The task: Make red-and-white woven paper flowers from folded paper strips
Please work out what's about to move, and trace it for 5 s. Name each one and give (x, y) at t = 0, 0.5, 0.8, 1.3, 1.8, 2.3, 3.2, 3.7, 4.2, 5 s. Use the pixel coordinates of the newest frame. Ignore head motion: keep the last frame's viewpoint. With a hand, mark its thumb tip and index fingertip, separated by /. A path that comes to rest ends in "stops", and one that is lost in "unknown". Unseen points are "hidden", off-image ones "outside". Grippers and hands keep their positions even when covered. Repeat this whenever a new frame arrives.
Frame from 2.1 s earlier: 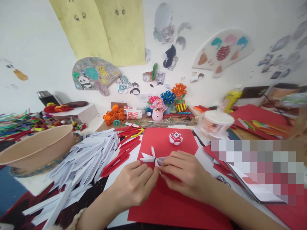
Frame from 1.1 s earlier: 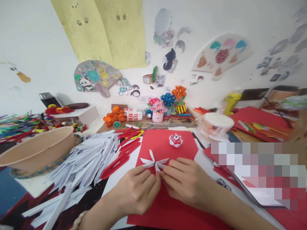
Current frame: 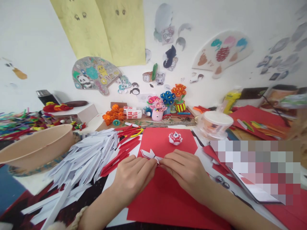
bundle of folded white and red paper strips: (154, 158) (156, 158) (156, 158) (156, 158) (156, 159) (155, 159) (156, 156) (160, 155) (156, 139) (159, 146)
left hand: (154, 165)/(156, 164) (153, 165)/(158, 164) (152, 165)/(157, 163) (153, 166)/(158, 164) (157, 172)/(159, 173) (158, 174)/(157, 177) (154, 164)/(156, 164) (155, 155)/(157, 159) (156, 138)/(153, 145) (156, 144)/(156, 150)
right hand: (165, 164)/(161, 166) (163, 166)/(161, 167) (163, 166)/(162, 167) (164, 166)/(162, 165) (165, 169)/(161, 170) (164, 171)/(162, 175) (164, 162)/(159, 162) (167, 152)/(164, 160) (157, 137)/(158, 141) (159, 145)/(164, 148)

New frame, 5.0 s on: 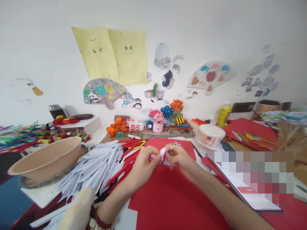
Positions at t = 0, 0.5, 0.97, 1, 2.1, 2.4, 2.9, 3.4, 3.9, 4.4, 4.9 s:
bundle of folded white and red paper strips: (163, 156) (159, 151) (160, 151) (161, 152) (160, 155) (160, 155) (160, 149) (157, 150) (155, 151) (156, 147) (155, 157)
left hand: (160, 155)/(160, 161) (156, 154)/(157, 158) (158, 153)/(158, 157) (159, 154)/(158, 158) (159, 157)/(158, 161) (159, 156)/(159, 160) (156, 152)/(157, 153) (157, 152)/(156, 157) (155, 149)/(153, 159) (150, 145)/(150, 148) (158, 161)/(156, 162)
right hand: (162, 155)/(167, 158) (159, 154)/(161, 155) (160, 154)/(161, 158) (161, 155)/(161, 158) (158, 159)/(161, 162) (159, 157)/(160, 160) (161, 155)/(167, 151) (164, 158)/(162, 166) (165, 159)/(165, 168) (165, 152)/(168, 160) (163, 155)/(167, 160)

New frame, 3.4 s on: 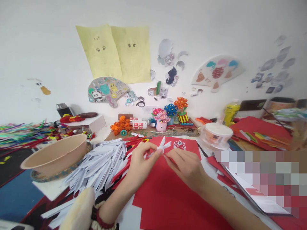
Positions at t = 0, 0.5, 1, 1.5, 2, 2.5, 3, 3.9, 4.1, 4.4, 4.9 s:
bundle of folded white and red paper strips: (161, 148) (158, 149) (159, 145) (159, 155) (160, 157) (161, 156) (164, 158) (164, 158) (164, 157) (165, 163) (166, 166)
left hand: (161, 150)/(160, 155) (159, 147)/(156, 157) (154, 143)/(153, 146) (162, 159)/(160, 160) (160, 158)/(159, 157) (160, 157)/(161, 157) (157, 158)/(161, 158) (158, 158)/(161, 159) (158, 159)/(162, 160) (162, 169)/(165, 171) (165, 180)/(169, 178)
right hand: (168, 156)/(166, 164) (169, 157)/(169, 166) (169, 150)/(172, 158) (167, 153)/(171, 158) (169, 156)/(172, 160) (170, 155)/(172, 160) (165, 160)/(165, 159) (167, 159)/(164, 160) (170, 158)/(165, 160) (171, 168)/(166, 171) (175, 177)/(173, 184)

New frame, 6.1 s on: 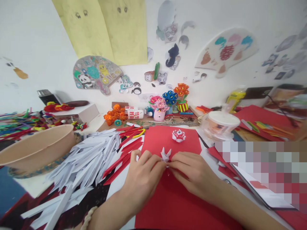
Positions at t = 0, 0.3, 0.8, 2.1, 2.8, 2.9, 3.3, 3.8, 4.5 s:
left hand: (162, 167)/(167, 168) (160, 163)/(163, 168) (163, 166)/(166, 170) (159, 154)/(157, 163) (166, 159)/(163, 162) (168, 161)/(164, 163) (164, 158)/(162, 167) (163, 156)/(160, 163) (164, 158)/(162, 163)
right hand: (172, 166)/(168, 169) (174, 164)/(172, 173) (172, 162)/(171, 169) (181, 166)/(174, 171) (184, 175)/(170, 171) (186, 178)/(169, 174) (183, 175)/(171, 173) (185, 171)/(172, 170) (167, 167)/(164, 155)

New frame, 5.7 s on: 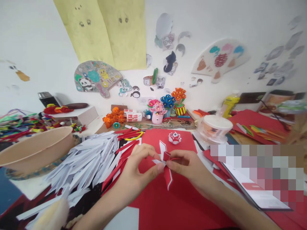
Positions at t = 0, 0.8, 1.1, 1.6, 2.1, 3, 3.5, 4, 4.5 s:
bundle of folded white and red paper strips: (164, 163) (163, 159) (164, 158) (164, 164) (165, 162) (157, 162) (158, 157) (161, 158) (162, 160)
left hand: (162, 163)/(158, 165) (159, 161)/(160, 164) (156, 162)/(159, 165) (160, 160)/(158, 167) (161, 158)/(158, 166) (154, 152)/(153, 161) (150, 151)/(149, 156) (161, 166)/(160, 162) (160, 166)/(165, 164)
right hand: (164, 164)/(164, 165) (161, 173)/(163, 163) (163, 172)/(163, 163) (162, 172)/(161, 168) (163, 166)/(160, 164) (164, 163)/(167, 168) (165, 163)/(169, 172) (165, 160)/(170, 167) (164, 162)/(168, 168)

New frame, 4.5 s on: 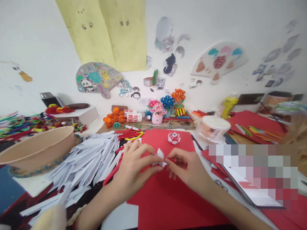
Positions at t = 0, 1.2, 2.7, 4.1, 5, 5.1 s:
bundle of folded white and red paper strips: (161, 159) (162, 157) (159, 161) (163, 166) (159, 162) (159, 162)
left hand: (159, 165)/(164, 163) (154, 162)/(159, 163) (158, 173)/(160, 174) (164, 169)/(163, 173) (158, 158)/(156, 166) (158, 158)/(156, 166)
right hand: (163, 160)/(167, 167) (164, 164)/(164, 163) (170, 173)/(169, 182) (169, 164)/(169, 173) (168, 168)/(168, 176) (168, 168)/(168, 177)

